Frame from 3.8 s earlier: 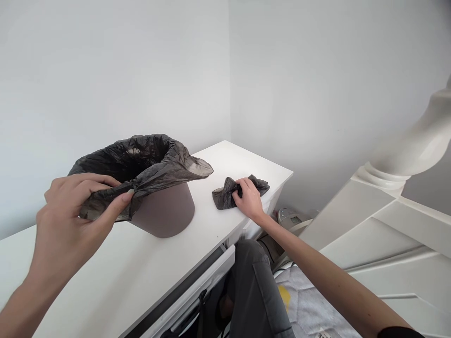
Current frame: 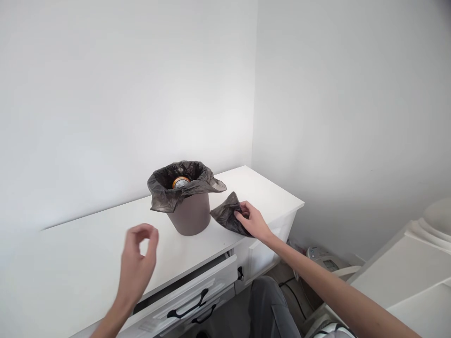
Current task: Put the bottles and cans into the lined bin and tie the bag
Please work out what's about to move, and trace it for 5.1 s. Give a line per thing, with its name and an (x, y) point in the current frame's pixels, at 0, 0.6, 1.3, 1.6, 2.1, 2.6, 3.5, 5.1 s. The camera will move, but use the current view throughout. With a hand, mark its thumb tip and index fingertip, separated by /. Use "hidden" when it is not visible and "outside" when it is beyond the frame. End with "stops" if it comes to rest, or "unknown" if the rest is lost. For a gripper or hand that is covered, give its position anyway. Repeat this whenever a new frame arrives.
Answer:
translucent black bin bag: (183, 186) (183, 186) (183, 186) (180, 183) (182, 187) (163, 209) (148, 198) (144, 195)
translucent black bin bag: (230, 215) (227, 276) (236, 309) (247, 211) (232, 196) stops
left hand: (159, 229)/(152, 229) (190, 239)/(190, 254) (187, 250)/(186, 261) (161, 203)/(161, 194) (153, 185)/(151, 194) (138, 212)/(131, 230) unknown
right hand: (235, 212)/(235, 210) (230, 229)/(226, 221) (247, 284)/(217, 236) (250, 198)/(247, 194) (216, 172)/(218, 179) (190, 187)/(199, 188) (190, 156)/(193, 144) (159, 157)/(179, 159)

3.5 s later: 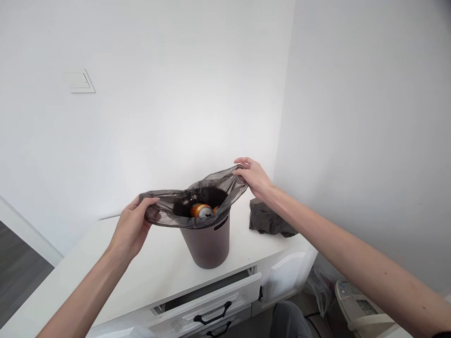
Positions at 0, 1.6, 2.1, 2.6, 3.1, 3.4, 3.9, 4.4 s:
translucent black bin bag: (199, 204) (204, 202) (203, 195) (220, 195) (213, 199) (212, 197) (197, 202) (192, 208)
right hand: (234, 173)/(235, 163) (212, 173)/(226, 176) (190, 177)/(190, 189) (206, 166)/(213, 189) (226, 194)/(213, 192) (217, 194)/(212, 185) (209, 188)/(202, 192) (211, 216)/(195, 204)

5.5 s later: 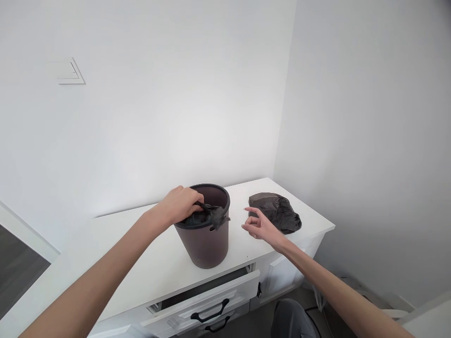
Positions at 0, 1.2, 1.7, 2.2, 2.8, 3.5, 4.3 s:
translucent black bin bag: (206, 215) (258, 156) (235, 186) (240, 195) stops
translucent black bin bag: (276, 212) (276, 212) (276, 212) (276, 212) (276, 210) (278, 303) hidden
left hand: (202, 209)/(201, 213) (224, 158)/(222, 132) (173, 257)/(171, 257) (176, 258)/(175, 259) (176, 259)/(174, 259) (200, 274)/(197, 271) (137, 273)/(134, 285)
right hand: (244, 225)/(245, 211) (252, 166)/(245, 154) (232, 199)/(222, 197) (235, 207)/(225, 208) (262, 226)/(261, 218) (270, 232)/(254, 233) (281, 224)/(258, 220)

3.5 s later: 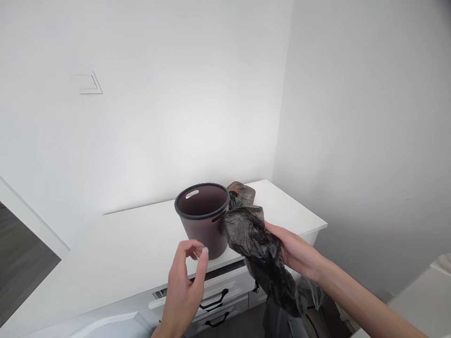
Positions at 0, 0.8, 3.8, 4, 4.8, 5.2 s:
translucent black bin bag: (259, 252) (225, 269) (188, 198) (186, 195) (186, 205) (195, 208)
left hand: (204, 252)/(202, 252) (155, 250)/(151, 261) (185, 223)/(186, 195) (187, 221)/(186, 194) (191, 194)/(190, 184) (188, 179)/(190, 177)
right hand: (263, 221)/(250, 223) (270, 211)/(252, 211) (194, 201)/(196, 206) (190, 198)/(196, 205) unknown

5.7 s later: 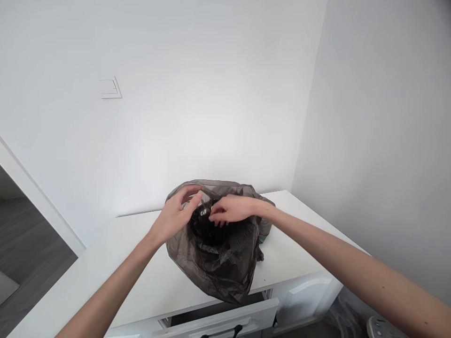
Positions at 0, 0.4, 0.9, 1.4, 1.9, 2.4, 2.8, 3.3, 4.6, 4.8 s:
small mauve plastic bin: (222, 270) (222, 270) (222, 270) (220, 266) (293, 258) (305, 234) stops
translucent black bin bag: (215, 239) (219, 237) (222, 238) (217, 239) (303, 227) (312, 212) stops
left hand: (203, 193)/(203, 188) (196, 206)/(207, 206) (196, 273)/(194, 240) (170, 270)/(168, 262) (169, 270)/(170, 264) (168, 271)/(170, 265) (169, 271)/(169, 265) (166, 271)/(168, 263) stops
right hand: (210, 221)/(211, 226) (239, 194)/(234, 197) (263, 261)/(249, 228) (234, 258)/(231, 255) (332, 241)/(323, 239) (313, 216)/(307, 213) (310, 222)/(296, 208) (249, 266)/(245, 271) stops

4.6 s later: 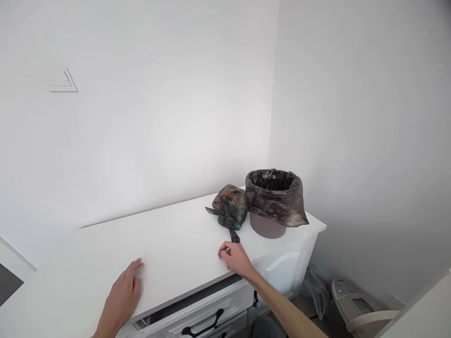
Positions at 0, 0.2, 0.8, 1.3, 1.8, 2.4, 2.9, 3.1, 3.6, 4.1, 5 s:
translucent black bin bag: (230, 207) (230, 207) (230, 207) (230, 207) (229, 206) (212, 225) (209, 227) (208, 229) (209, 230) (207, 236) (204, 243)
left hand: (135, 277)/(142, 265) (136, 277)/(142, 265) (138, 277)/(143, 263) (136, 279)/(141, 265) (135, 278)/(141, 265) (172, 263)/(174, 254) (185, 243)/(184, 246) (189, 242)/(182, 233) (164, 246)/(170, 250) (195, 278)/(197, 262) unknown
right hand: (224, 253)/(220, 258) (224, 253)/(221, 258) (224, 254)/(219, 259) (226, 236)/(220, 236) (227, 223)/(226, 219) (199, 242)/(198, 238) (215, 235)/(209, 232) (220, 240)/(215, 223) (228, 233)/(229, 234) (229, 258)/(230, 247) (240, 239)/(236, 230)

